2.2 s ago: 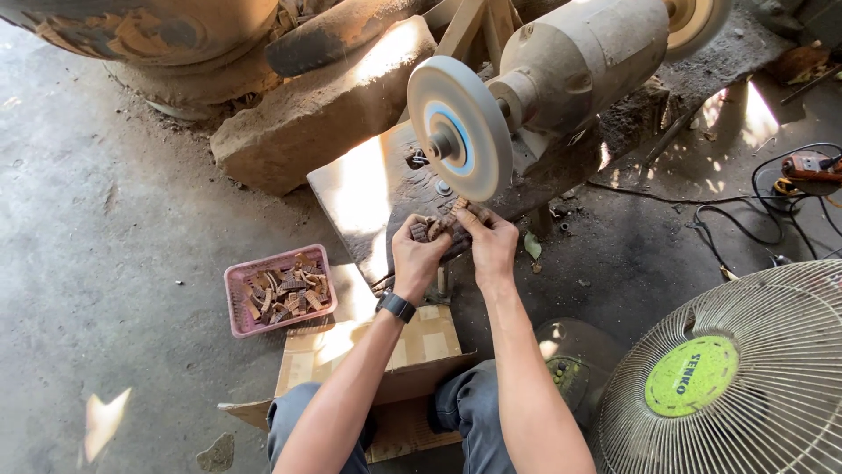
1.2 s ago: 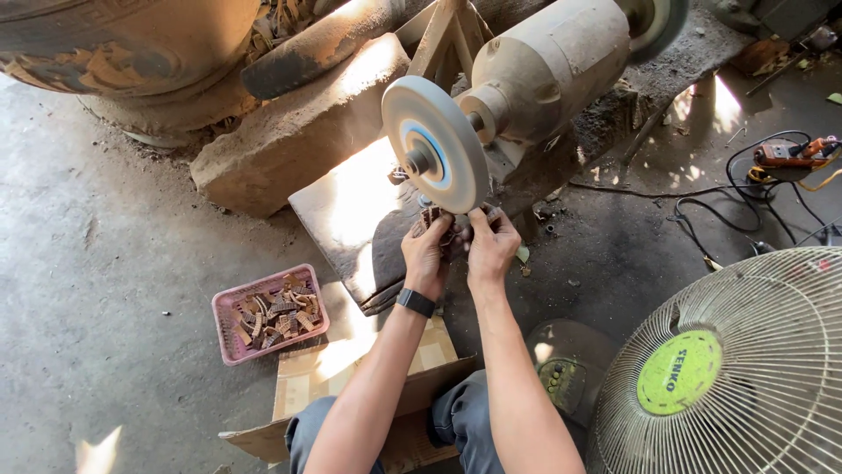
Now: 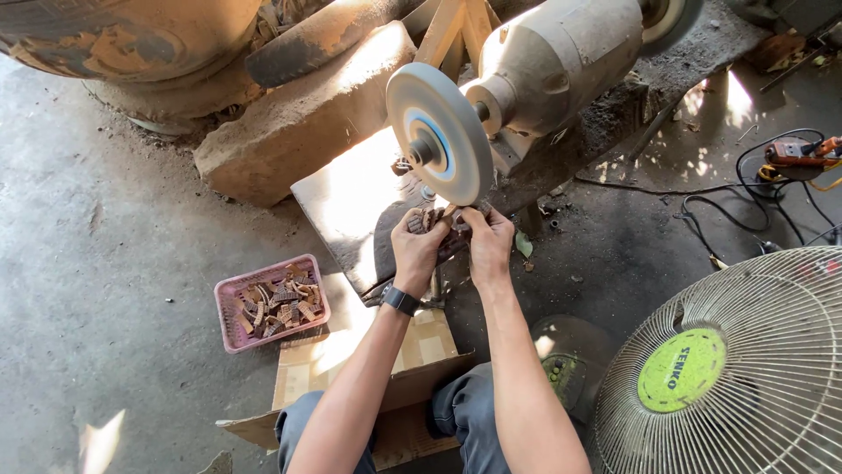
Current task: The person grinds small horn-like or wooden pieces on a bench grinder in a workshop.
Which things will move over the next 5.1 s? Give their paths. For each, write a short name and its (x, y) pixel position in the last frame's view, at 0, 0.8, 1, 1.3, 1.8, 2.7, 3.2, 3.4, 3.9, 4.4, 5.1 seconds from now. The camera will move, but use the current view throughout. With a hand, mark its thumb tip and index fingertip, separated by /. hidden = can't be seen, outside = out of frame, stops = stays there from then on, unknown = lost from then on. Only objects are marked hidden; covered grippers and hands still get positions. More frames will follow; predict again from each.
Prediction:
bunch of brown ridged horn pieces: (417, 222) (414, 228) (412, 223) (410, 222) (445, 226) (437, 219) (439, 219) (430, 220) (430, 225) (444, 220) (429, 224)
handful of dark brown horn pieces: (482, 211) (470, 224) (487, 219) (489, 218) (517, 225) (506, 216) (508, 218) (497, 220) (485, 226) (516, 220) (496, 215)
small ridged horn strip: (449, 211) (440, 218) (447, 213) (447, 206) (483, 221) (472, 213) (471, 213) (460, 209) (456, 220) (480, 213) (459, 210)
left hand: (447, 219)/(441, 216) (432, 214)/(443, 226) (438, 220)/(434, 219) (433, 215)/(433, 214) (469, 218)/(467, 215) (464, 214)/(459, 212) (464, 214)/(459, 214) (456, 216)/(450, 215) (456, 226)/(452, 217) (468, 211)/(469, 212) (454, 220)/(446, 215)
right hand: (464, 207)/(458, 206) (439, 222)/(440, 218) (455, 212)/(458, 211) (461, 212)/(463, 208) (494, 208)/(496, 202) (482, 209)/(479, 203) (482, 211)/(479, 206) (474, 212)/(471, 207) (466, 222)/(462, 213) (493, 208)/(491, 202) (474, 206)/(470, 205)

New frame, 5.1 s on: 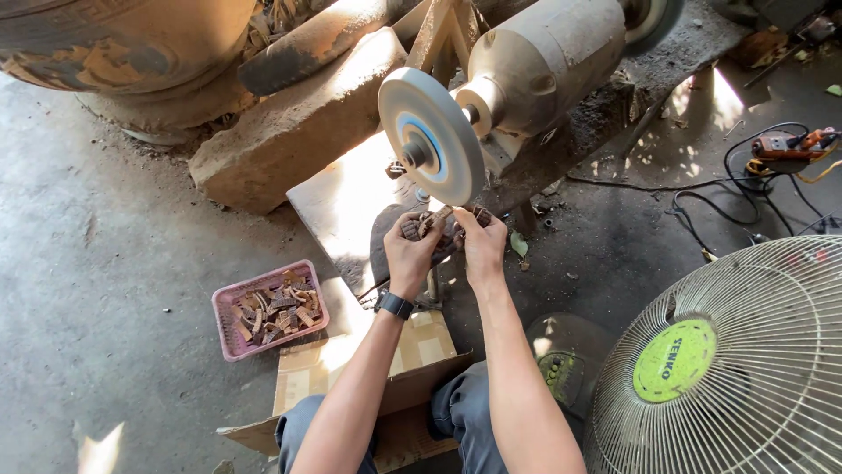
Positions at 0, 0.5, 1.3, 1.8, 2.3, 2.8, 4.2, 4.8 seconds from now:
bunch of brown ridged horn pieces: (414, 228) (420, 229) (329, 263) (222, 317) (349, 246) (399, 223) (420, 219) (423, 218)
handful of dark brown horn pieces: (480, 216) (485, 216) (402, 242) hidden hidden hidden hidden hidden
curved tan horn strip: hidden hidden hidden hidden (403, 226) (426, 203) (452, 208) (455, 209)
left hand: (439, 222)/(431, 218) (445, 219)/(436, 221) (354, 255)/(349, 249) (220, 301)/(217, 294) (368, 232)/(375, 225) (422, 215)/(416, 215) (448, 210)/(441, 211) (450, 208)/(444, 207)
right hand: (459, 208)/(455, 207) (461, 213)/(454, 202) (394, 236)/(384, 235) (273, 279)/(293, 257) (411, 225)/(407, 225) (441, 204)/(441, 199) (461, 200)/(455, 190) (461, 207)/(455, 193)

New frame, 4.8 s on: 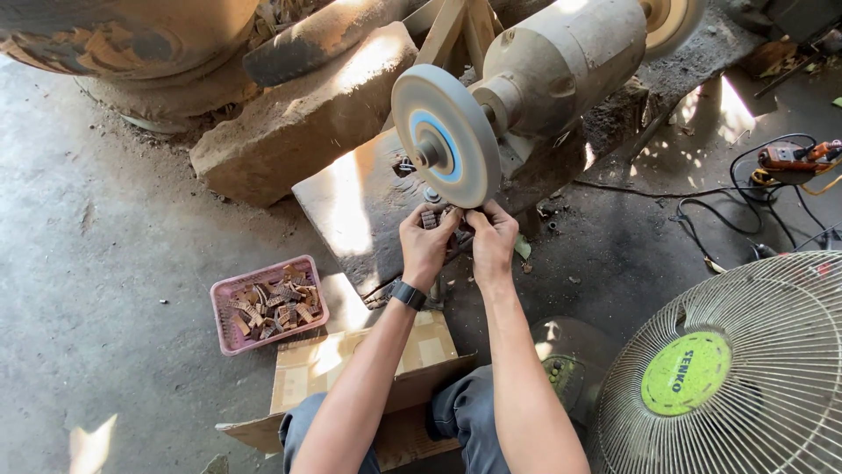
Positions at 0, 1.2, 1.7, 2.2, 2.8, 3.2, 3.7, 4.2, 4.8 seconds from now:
bunch of brown ridged horn pieces: (429, 220) (411, 225) (421, 218) (412, 228) (422, 225) (419, 226) (427, 230) hidden hidden
curved tan horn strip: (462, 212) (454, 216) (457, 208) (439, 211) (449, 209) (447, 209) (454, 214) (454, 243) hidden
left hand: (456, 210)/(450, 210) (439, 221)/(434, 218) (445, 210)/(439, 210) (431, 220)/(421, 213) (446, 217)/(438, 216) (443, 219)/(435, 218) (449, 221)/(441, 222) (441, 232)/(446, 247) (461, 251)/(456, 239)
right hand: (468, 210)/(462, 196) (449, 218)/(445, 212) (471, 202)/(469, 194) (453, 209)/(448, 203) (464, 214)/(457, 198) (460, 215)/(454, 197) (467, 210)/(463, 199) (441, 249)/(442, 249) (456, 245)/(456, 252)

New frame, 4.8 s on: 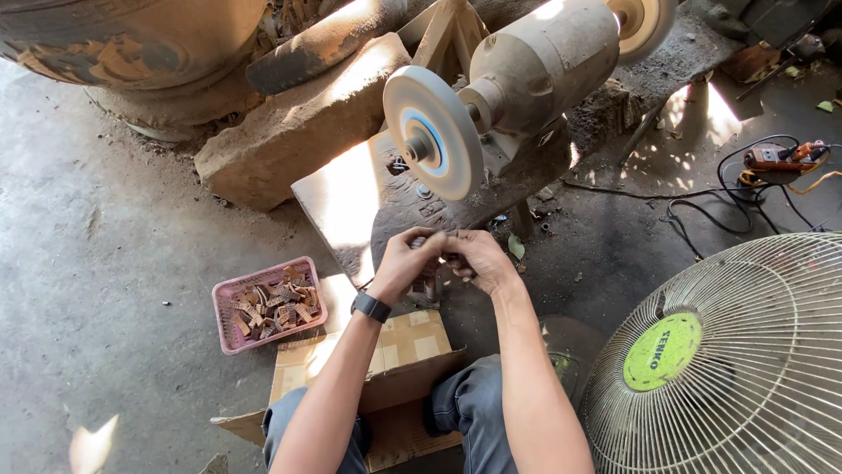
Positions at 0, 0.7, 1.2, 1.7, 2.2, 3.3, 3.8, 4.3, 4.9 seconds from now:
thin curved brown horn strip: (424, 241) (432, 213) (452, 212) (427, 211) (449, 214) (441, 215) (438, 218) (438, 212) (425, 217)
left hand: (446, 245)/(441, 234) (428, 224)/(419, 220) (442, 208)/(444, 213) (423, 222)/(421, 224) (445, 216)/(438, 216) (437, 225)/(431, 226) (433, 232)/(424, 229) (438, 224)/(436, 231) (425, 223)/(422, 223)
right hand: (442, 240)/(442, 247) (444, 216)/(443, 216) (464, 205)/(463, 203) (440, 210)/(438, 210) (457, 207)/(451, 199) (452, 223)/(445, 209) (446, 218)/(443, 216) (451, 209)/(447, 205) (440, 224)/(441, 218)

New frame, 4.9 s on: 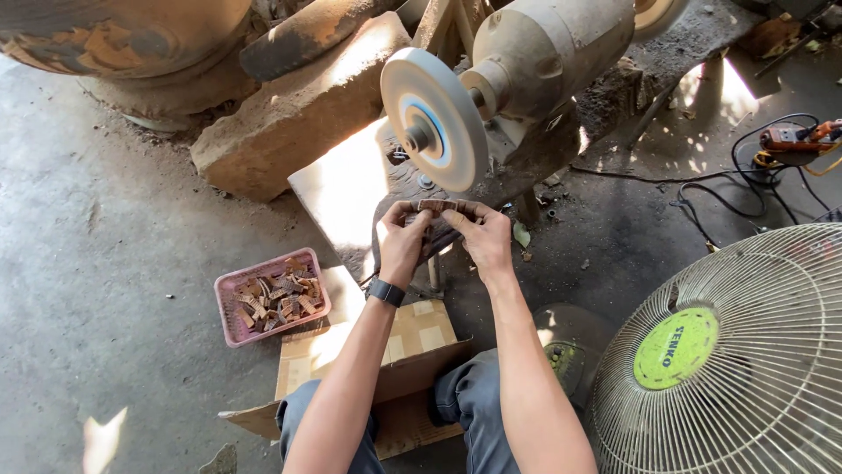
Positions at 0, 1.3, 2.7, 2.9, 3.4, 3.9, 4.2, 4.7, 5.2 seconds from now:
bunch of brown ridged horn pieces: (409, 219) (420, 220) hidden hidden (398, 237) hidden hidden hidden (410, 227)
thin curved brown horn strip: (432, 205) (441, 204) (453, 212) (475, 231) (425, 239) hidden hidden hidden hidden
curved ridged brown horn strip: hidden hidden hidden hidden (385, 209) (388, 200) (445, 203) (460, 208) (437, 209)
left hand: (432, 212)/(429, 212) (442, 208)/(436, 215) (432, 208)/(432, 219) (420, 213)/(415, 219) (388, 207)/(391, 209) (391, 203)/(394, 206) (439, 216)/(436, 214) (450, 206)/(450, 210) (426, 218)/(415, 209)
right hand: (447, 214)/(448, 207) (455, 209)/(448, 199) (459, 207)/(457, 209) (467, 204)/(459, 203) (411, 250)/(411, 250) (440, 221)/(438, 217) (455, 204)/(456, 202) (472, 198)/(472, 196) (449, 205)/(444, 207)

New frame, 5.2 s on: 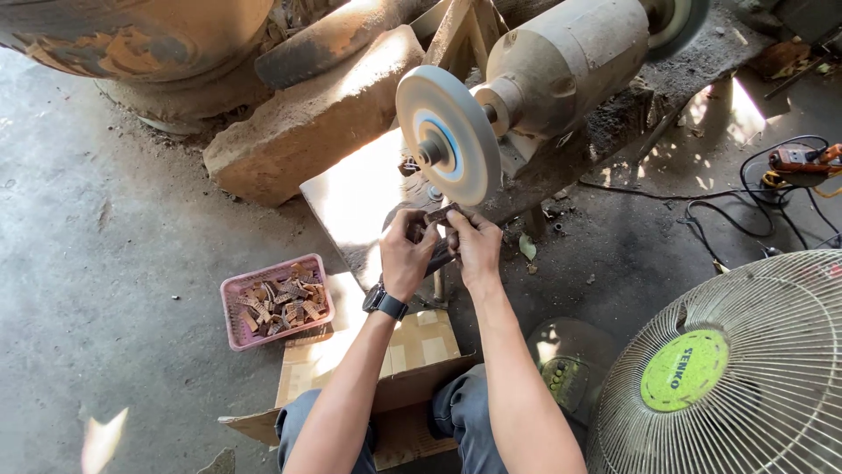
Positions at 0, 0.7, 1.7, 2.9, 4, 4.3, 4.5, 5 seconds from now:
curved ridged brown horn strip: (441, 215) (449, 212) (448, 209) (437, 212) (452, 212) (483, 233) hidden hidden
left hand: (431, 223)/(420, 214) (448, 220)/(438, 226) (442, 221)/(431, 225) (431, 222)/(425, 226) (449, 218)/(440, 227) (429, 211)/(439, 222) (426, 229)/(430, 213) (414, 227)/(419, 210)
right hand: (452, 211)/(448, 213) (463, 216)/(455, 202) (457, 209)/(453, 209) (452, 213)/(448, 208) (463, 212)/(458, 210) (485, 203)/(480, 210) (466, 207)/(464, 222) (442, 230)/(445, 238)

